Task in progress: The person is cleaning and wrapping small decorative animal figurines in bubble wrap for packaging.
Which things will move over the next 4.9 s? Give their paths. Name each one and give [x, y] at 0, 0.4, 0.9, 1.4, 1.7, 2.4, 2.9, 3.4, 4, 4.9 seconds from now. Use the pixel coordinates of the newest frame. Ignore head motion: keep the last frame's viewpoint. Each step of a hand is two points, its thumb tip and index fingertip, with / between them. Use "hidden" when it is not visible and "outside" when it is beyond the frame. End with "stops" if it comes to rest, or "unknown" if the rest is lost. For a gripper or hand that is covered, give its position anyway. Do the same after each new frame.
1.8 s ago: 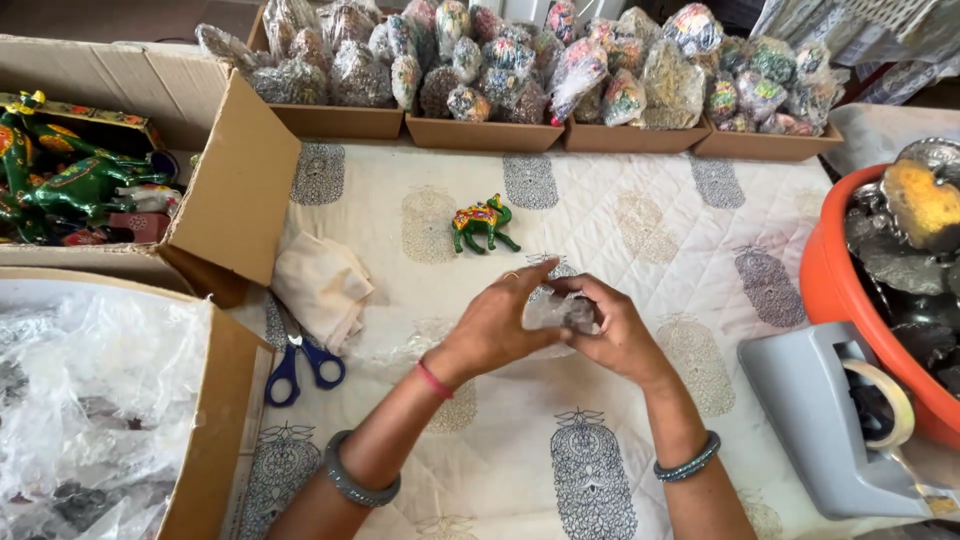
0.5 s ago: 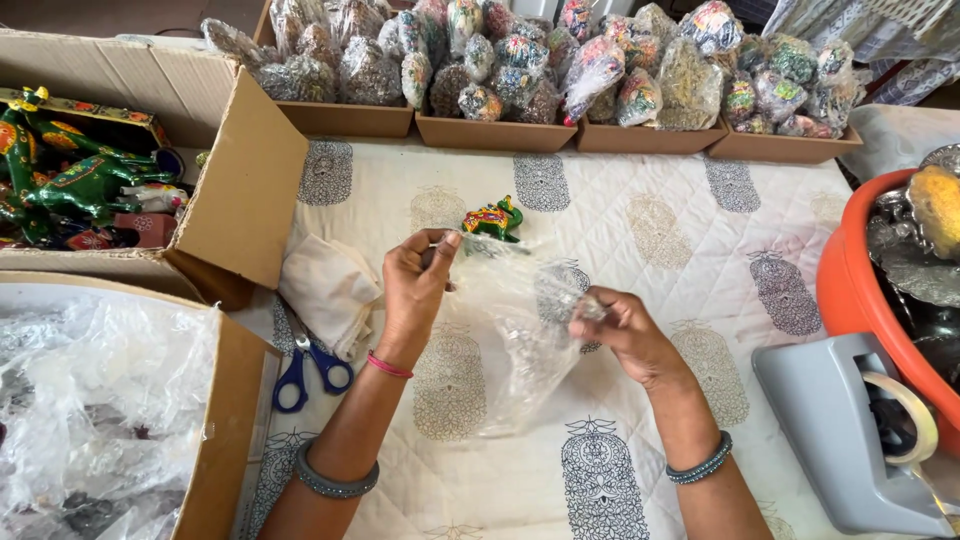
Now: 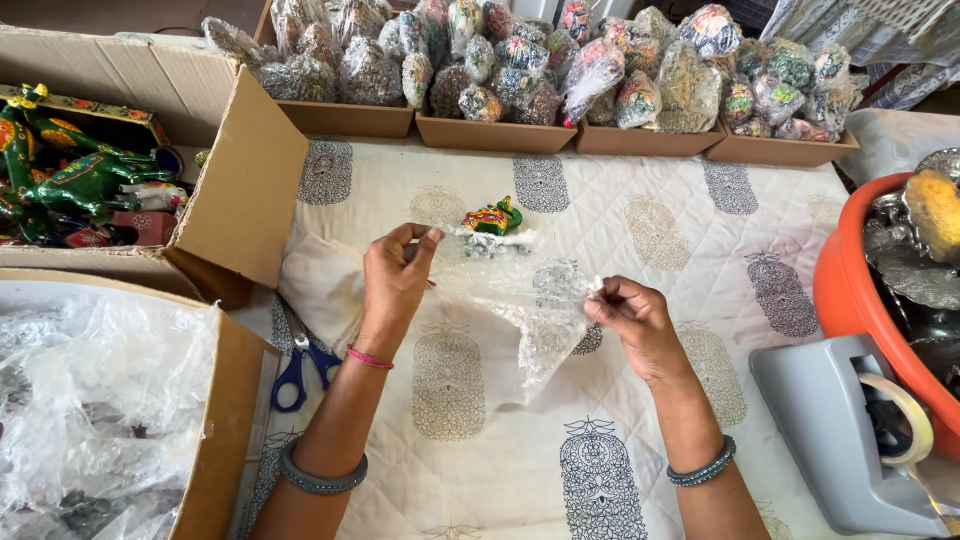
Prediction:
small green painted camel figurine: [492, 222] [492, 222] [492, 222] [492, 222] [492, 222] [492, 222] [492, 222] [492, 222] [492, 222] [520, 210]
clear bubble wrap sheet: [522, 300] [508, 327] [521, 316] [526, 311] [535, 320] [509, 318] [501, 311] [517, 315] [513, 314] [494, 316]
left hand: [435, 227]/[437, 235] [418, 216]/[426, 222] [393, 226]/[398, 230] [446, 271]/[455, 222] [515, 353]/[525, 299] [458, 302]/[443, 274] [459, 344]/[434, 263] [520, 340]/[518, 295] [517, 350]/[501, 287] [515, 349]/[499, 288]
right hand: [593, 305]/[591, 297] [552, 358]/[541, 300] [581, 322]/[577, 298] [580, 335]/[576, 310] [594, 338]/[588, 296] [566, 369]/[552, 330] [552, 365]/[551, 305] [561, 357]/[560, 296] [577, 336]/[572, 319] [523, 228]/[539, 191]

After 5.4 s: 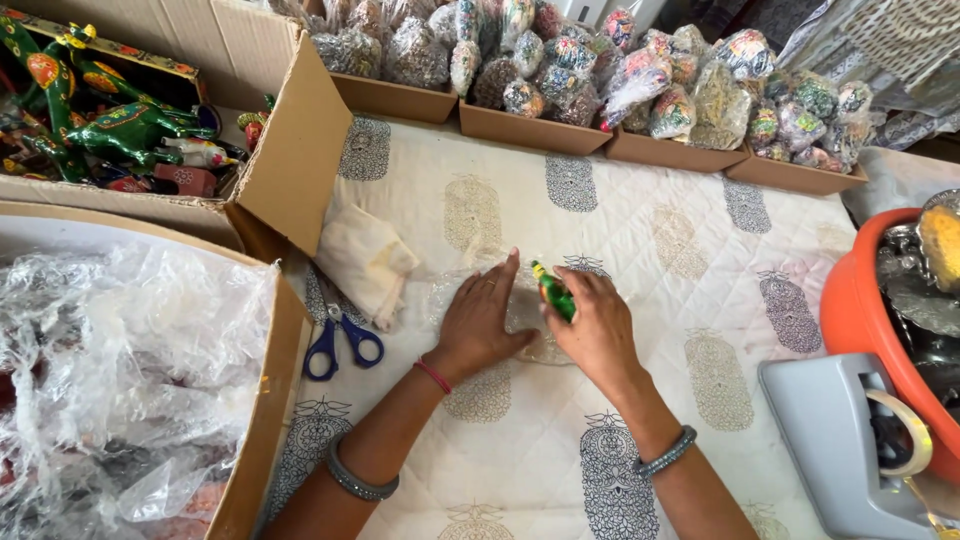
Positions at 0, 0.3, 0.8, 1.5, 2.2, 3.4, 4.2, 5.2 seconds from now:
small green painted camel figurine: [557, 294] [532, 315] [539, 313] [542, 316] [545, 322] [543, 325] stops
clear bubble wrap sheet: [528, 318] [534, 321] [534, 321] [534, 321] [538, 320] [547, 321] [535, 325] [534, 324]
left hand: [534, 339]/[510, 250] [493, 298]/[493, 237] [497, 266]/[495, 240] [516, 283]/[501, 246] [473, 254]/[460, 221] [515, 319]/[533, 296] [508, 306]/[516, 302] [514, 334]/[521, 304]
right hand: [545, 313]/[559, 271] [560, 315]/[561, 282] [547, 329]/[547, 293] [556, 328]/[563, 303] [573, 303]/[580, 286] [570, 324]/[573, 299] [550, 335]/[553, 318] [549, 336]/[547, 306]

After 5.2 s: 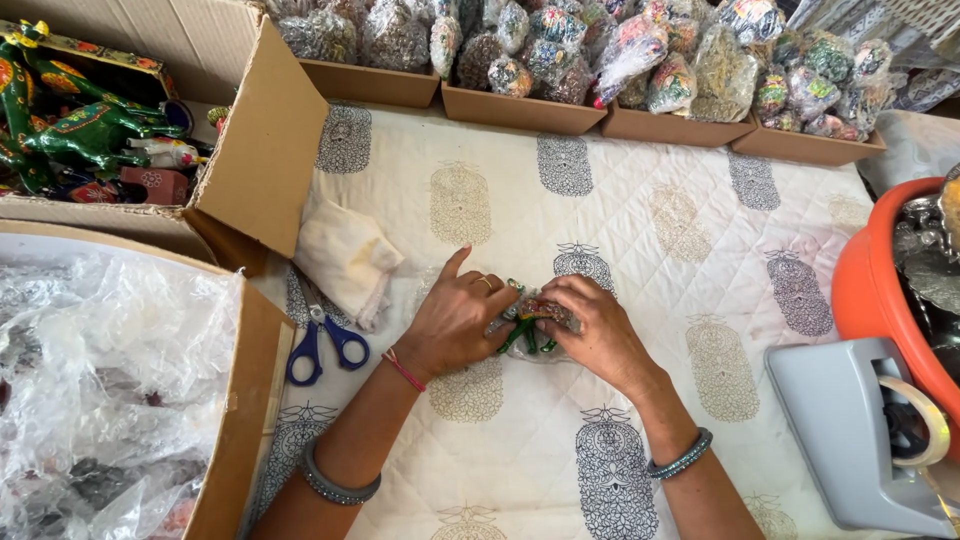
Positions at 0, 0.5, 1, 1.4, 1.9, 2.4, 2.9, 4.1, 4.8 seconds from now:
clear bubble wrap sheet: [525, 320] [523, 319] [515, 323] [511, 324] [520, 319] [504, 320] [502, 319] [503, 316] [514, 315]
strip of yellowish clear tape: hidden hidden hidden hidden hidden [485, 280] [478, 260] hidden hidden
left hand: [506, 330]/[512, 299] [503, 304]/[504, 305] [478, 282]/[480, 285] [489, 263]/[489, 284] [513, 305]/[508, 282] [470, 267]/[467, 267] [443, 239]/[442, 243] [477, 258]/[477, 254] [502, 291]/[506, 280]

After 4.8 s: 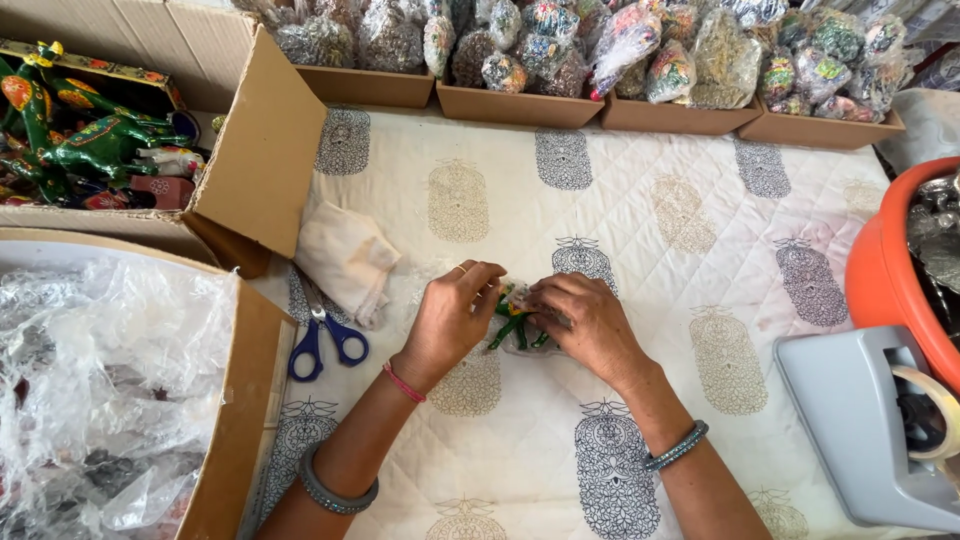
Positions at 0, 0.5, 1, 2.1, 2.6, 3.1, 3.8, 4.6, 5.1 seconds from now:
clear bubble wrap sheet: [511, 312] [518, 314] [520, 316] [488, 319] [471, 322] [472, 317] [467, 317] [487, 315] [509, 317]
left hand: [498, 288]/[502, 277] [498, 302]/[511, 289] [516, 306]/[512, 291] [394, 224]/[404, 232] [339, 334]/[323, 308] [55, 357]/[54, 364] [76, 431]/[85, 410] [464, 340]/[455, 291] [475, 307]/[485, 297]
right hand: [536, 324]/[534, 301] [537, 321]/[534, 298] [543, 321]/[535, 297] [528, 324]/[521, 308] [531, 327]/[525, 308] [530, 328]/[524, 304] [528, 331]/[521, 305] [528, 320]/[522, 299] [550, 296]/[545, 281]

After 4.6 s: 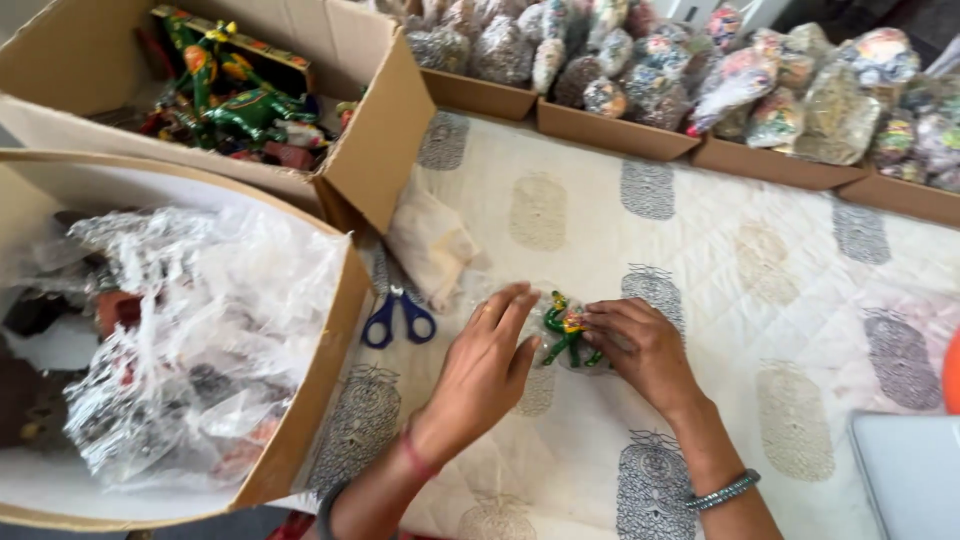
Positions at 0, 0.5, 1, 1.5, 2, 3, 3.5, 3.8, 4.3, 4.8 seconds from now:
small green painted camel figurine: [569, 330] [583, 335] [576, 336] [586, 321] [588, 322] [595, 311] [599, 323] stops
clear bubble wrap sheet: [549, 327] [571, 332] [560, 329] [553, 323] [547, 321] [612, 311] [606, 325] [604, 331] [607, 351] [601, 349]
left hand: [532, 341]/[532, 294] [540, 316]/[551, 309] [541, 312]/[534, 268] [510, 359]/[511, 333] [490, 304]/[482, 265] [627, 326]/[619, 305] [573, 300]/[567, 275] [587, 320]/[558, 256] [596, 350]/[597, 255] [593, 337]/[599, 290]
right hand: [589, 338]/[586, 318] [615, 318]/[612, 304] [584, 355]/[582, 318] [604, 324]/[603, 303] [597, 337]/[597, 306] [634, 325]/[627, 302] [618, 329]/[637, 276] [620, 319]/[644, 274] [614, 342]/[632, 279] [631, 322]/[636, 293]

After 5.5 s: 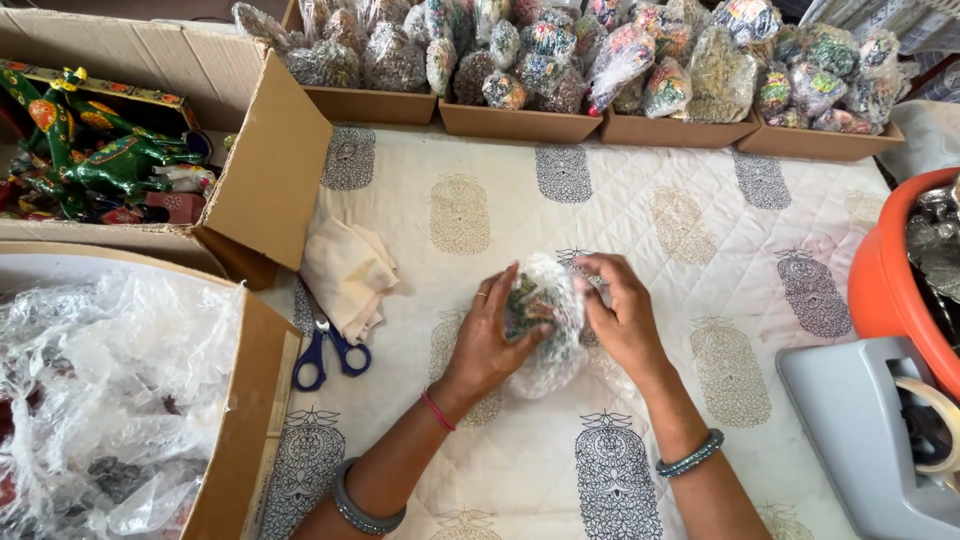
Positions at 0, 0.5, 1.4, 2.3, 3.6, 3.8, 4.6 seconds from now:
small green painted camel figurine: [534, 309] [539, 314] [537, 315] [533, 322] [522, 342] [520, 339] [524, 333]
clear bubble wrap sheet: [546, 326] [529, 303] [555, 311] [551, 318] [524, 347] [522, 347] [530, 339]
left hand: [550, 330]/[516, 264] [549, 336]/[502, 261] [555, 357]/[555, 322] [535, 332]/[504, 273] [508, 314]/[502, 319] [504, 281]/[489, 288] [526, 336]/[501, 300]
right hand: [573, 287]/[573, 275] [541, 327]/[553, 295] [577, 312]/[567, 294] [554, 304]/[561, 288] [555, 349]/[540, 335] [552, 349]/[539, 340] [553, 337]/[548, 321]

